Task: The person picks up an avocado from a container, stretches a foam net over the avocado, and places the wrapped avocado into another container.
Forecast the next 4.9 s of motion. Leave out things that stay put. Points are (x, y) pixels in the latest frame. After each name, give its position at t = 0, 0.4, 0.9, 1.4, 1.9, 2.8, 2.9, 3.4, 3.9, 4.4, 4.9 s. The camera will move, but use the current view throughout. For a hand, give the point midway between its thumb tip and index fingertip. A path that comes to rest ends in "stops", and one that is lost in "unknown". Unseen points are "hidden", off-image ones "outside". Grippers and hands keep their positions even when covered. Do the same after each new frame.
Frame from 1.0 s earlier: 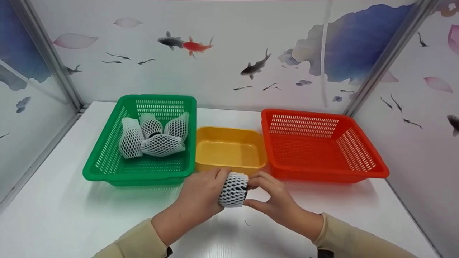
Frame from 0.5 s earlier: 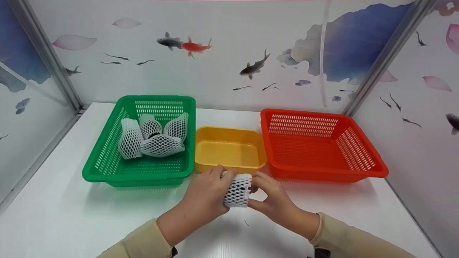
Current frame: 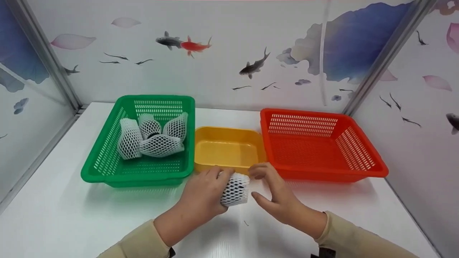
avocado in white foam net: (232, 189) (235, 188) (232, 186) (233, 176) (235, 169) (216, 158) (211, 156) (189, 145) (173, 149) (164, 160) (160, 165)
left hand: (235, 189) (238, 188) (230, 187) (227, 175) (231, 169) (222, 160) (217, 159) (190, 149) (174, 150) (167, 161) (164, 168)
right hand: (252, 184) (242, 190) (247, 190) (250, 180) (246, 177) (227, 170) (222, 168) (193, 173) (184, 177) stops

